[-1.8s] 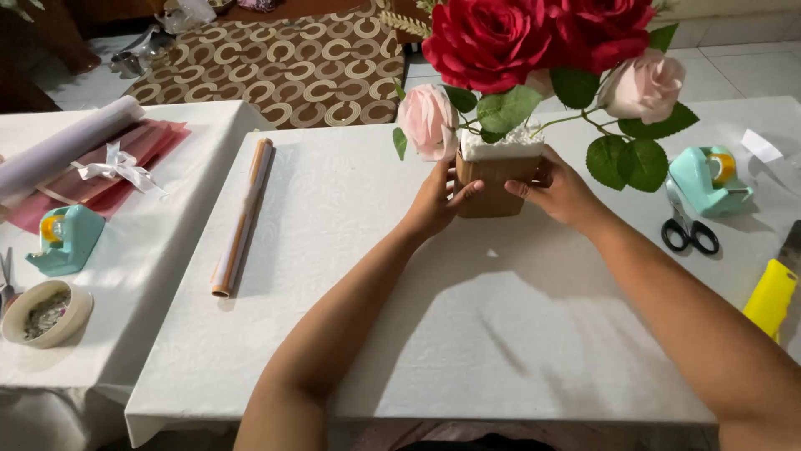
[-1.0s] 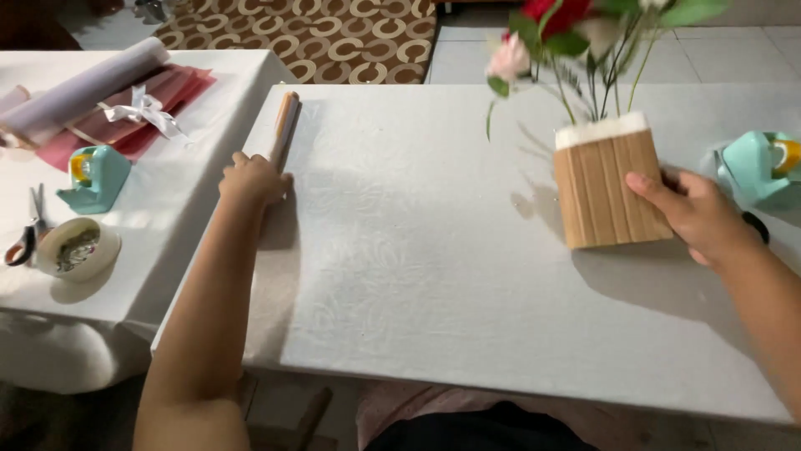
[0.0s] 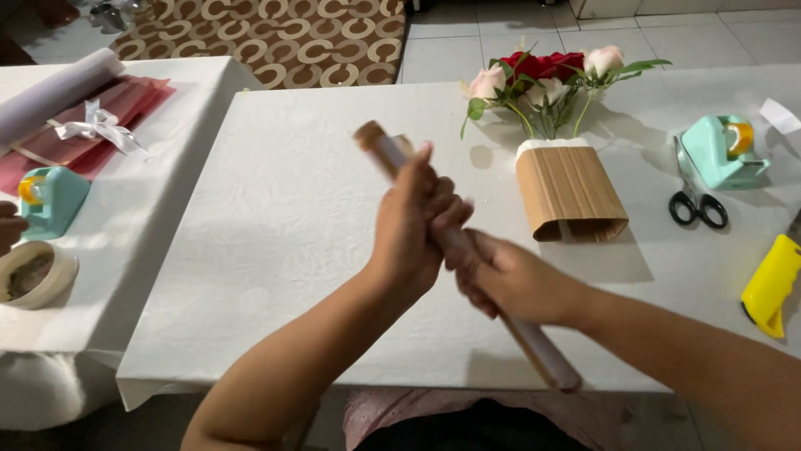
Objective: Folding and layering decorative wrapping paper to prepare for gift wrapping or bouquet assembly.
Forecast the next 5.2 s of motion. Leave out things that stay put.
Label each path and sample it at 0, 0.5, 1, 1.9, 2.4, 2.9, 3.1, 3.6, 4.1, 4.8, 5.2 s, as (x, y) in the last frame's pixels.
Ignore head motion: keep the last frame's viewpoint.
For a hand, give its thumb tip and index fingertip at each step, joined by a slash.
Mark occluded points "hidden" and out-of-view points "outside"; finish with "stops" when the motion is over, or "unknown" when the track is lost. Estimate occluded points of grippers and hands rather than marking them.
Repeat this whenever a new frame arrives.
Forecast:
bundle of gold-edged lilac wrapping sheets: (466, 254) (132, 269) (445, 312) (442, 271) (456, 278) (461, 271) (467, 272) (477, 256) (450, 238) (428, 288) (412, 290)
narrow gold-edged lilac wrapping sheet: hidden hidden hidden hidden hidden hidden hidden hidden hidden (413, 241) (395, 256)
left hand: (433, 146)/(425, 194) (6, 251)/outside (353, 209)/(379, 219) (433, 258)/(423, 248) (432, 265)/(396, 241) (427, 289)/(407, 244) (454, 273)/(426, 270) (436, 267)/(415, 275) (369, 226)/(353, 218) (331, 251)/(336, 240) (316, 278)/(311, 260)
right hand: (454, 250)/(459, 277) outside (459, 384)/(444, 290) (453, 290)/(436, 241) (460, 271)/(446, 253) (490, 243)/(473, 234) (504, 233)/(484, 225) (555, 209)/(540, 198) (580, 163)/(567, 146) (512, 214)/(494, 199) (495, 219)/(479, 209)

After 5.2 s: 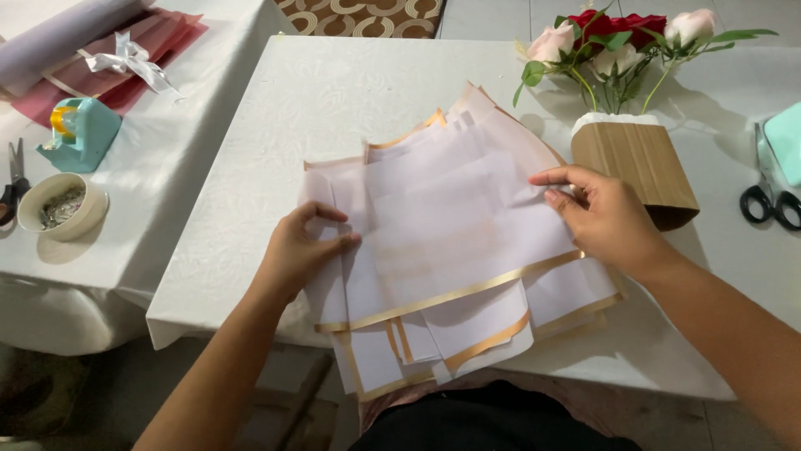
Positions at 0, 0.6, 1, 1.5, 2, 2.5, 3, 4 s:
bundle of gold-edged lilac wrapping sheets: (463, 263) (461, 263) (463, 265) (470, 270) (484, 282) (463, 238) (479, 238) (484, 237)
narrow gold-edged lilac wrapping sheet: (438, 225) (430, 232) (419, 234) (407, 227) (353, 208) (152, 188) (290, 204) (293, 171)
left hand: (353, 240)/(348, 221) (321, 243)/(338, 215) (307, 250)/(303, 226) (282, 237)/(283, 223) (214, 240)/(213, 225) (10, 281)/(15, 252) (246, 248)/(221, 217) (300, 161)/(297, 126)
right hand: (552, 195)/(535, 183) (550, 199)/(533, 188) (550, 198)/(534, 187) (544, 208)/(532, 189) (528, 216)/(525, 167) (465, 259)/(443, 222) (482, 228)/(474, 202) (483, 229)/(474, 202)

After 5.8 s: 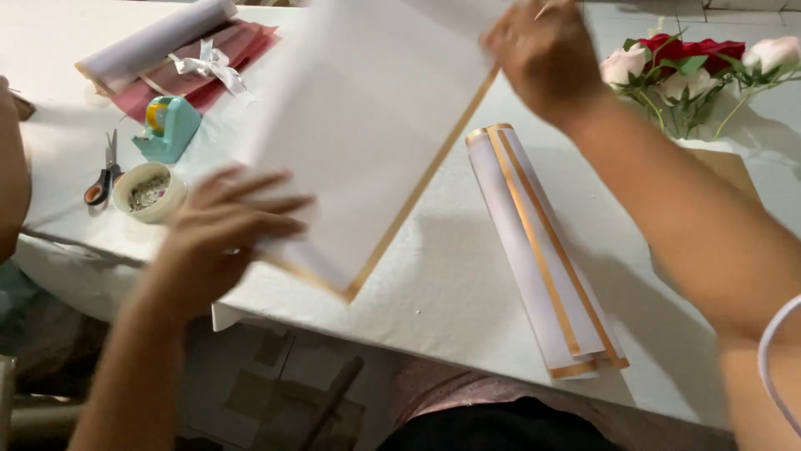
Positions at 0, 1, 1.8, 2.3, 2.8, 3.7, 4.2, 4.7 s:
bundle of gold-edged lilac wrapping sheets: (541, 248) (541, 248) (541, 248) (555, 239) (542, 251) (519, 246) (521, 252) (523, 256)
narrow gold-edged lilac wrapping sheet: (369, 125) (365, 191) (370, 184) (365, 183) (362, 181) (359, 186) stops
left hand: (276, 231)/(299, 233) (271, 251)/(295, 242) (399, 109)/(404, 100) (401, 106)/(397, 94) (413, 117)/(412, 105) (409, 114)/(420, 103) (409, 115)/(417, 107) (408, 128)/(407, 108)
right hand: (506, 33)/(501, 45) (416, 154)/(417, 126) (417, 144)/(419, 120) (536, 243)/(514, 189) (550, 238)/(541, 173) (480, 259)/(497, 238) (481, 271)/(490, 251) (490, 251)/(495, 247)

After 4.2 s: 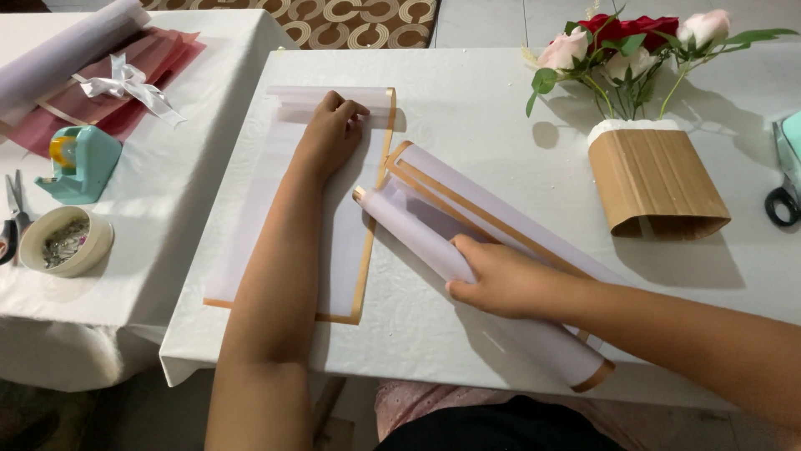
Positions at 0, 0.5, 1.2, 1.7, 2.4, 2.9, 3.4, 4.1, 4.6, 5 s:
bundle of gold-edged lilac wrapping sheets: (488, 257) (491, 264) (439, 186) (453, 199) (449, 196) (435, 179) (423, 186) (412, 181) stops
narrow gold-edged lilac wrapping sheet: (313, 207) (313, 208) (297, 216) (297, 215) (293, 190) (304, 181) stops
left hand: (355, 124)/(363, 114) (357, 137)/(353, 115) (349, 115)/(361, 111) (401, 180)/(406, 147) (391, 130)/(376, 115) (495, 308)/(471, 230) (471, 248)/(463, 232) (433, 207)/(428, 198) (424, 202)/(433, 192) (424, 205)/(432, 187)
right hand: (449, 289)/(456, 264) (456, 270)/(460, 264) (495, 191)/(526, 178) (494, 205)/(512, 202) (470, 212)/(493, 211) (470, 214)/(481, 217) (514, 241)/(496, 218) (487, 223)/(484, 202) (483, 195)/(475, 190) (476, 201)/(479, 203)

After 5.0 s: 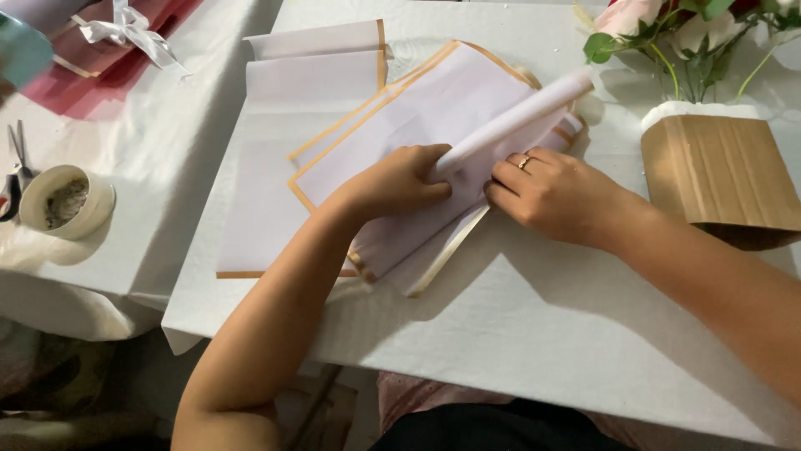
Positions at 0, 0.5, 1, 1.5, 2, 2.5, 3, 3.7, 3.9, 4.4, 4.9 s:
bundle of gold-edged lilac wrapping sheets: (428, 153) (455, 193) (470, 201) (505, 163) (467, 180) (467, 187) (465, 187) (475, 229) (455, 164) (462, 175) (459, 179)
left hand: (443, 189)/(454, 167) (438, 266)/(467, 244) (407, 167)/(440, 143) (454, 183)/(499, 172) (431, 258)/(458, 230) (466, 289)/(464, 267) (465, 289)/(457, 279) (412, 40)/(415, 53) (478, 222)/(469, 222) (455, 263)/(450, 259) (454, 268)/(445, 259)
right hand: (502, 188)/(505, 190) (507, 259)/(491, 252) (503, 268)/(490, 264) (502, 270)/(503, 273) (505, 281)/(497, 281) (490, 279)/(503, 275) (503, 286)/(511, 283) (509, 270)/(508, 269) (503, 280)/(514, 277) (504, 286)/(508, 280) (503, 261)/(501, 264)

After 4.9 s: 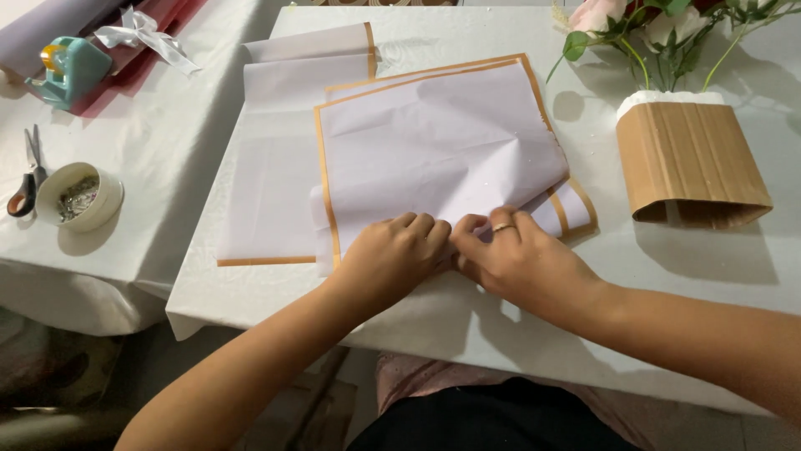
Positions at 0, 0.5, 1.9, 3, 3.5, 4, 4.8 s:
bundle of gold-edged lilac wrapping sheets: (438, 163) (431, 166) (434, 157) (427, 154) (428, 150) (428, 165) (422, 152)
left hand: (438, 248)/(429, 239) (433, 254)/(424, 245) (429, 235)/(437, 234) (428, 233)/(430, 228) (416, 221)/(457, 225) (374, 122)/(383, 116) (457, 238)/(489, 229)
right hand: (480, 236)/(478, 240) (484, 242)/(494, 223) (524, 232)/(525, 208) (526, 231)/(508, 227) (500, 241)/(485, 233) (519, 236)/(482, 229) (521, 236)/(499, 232)

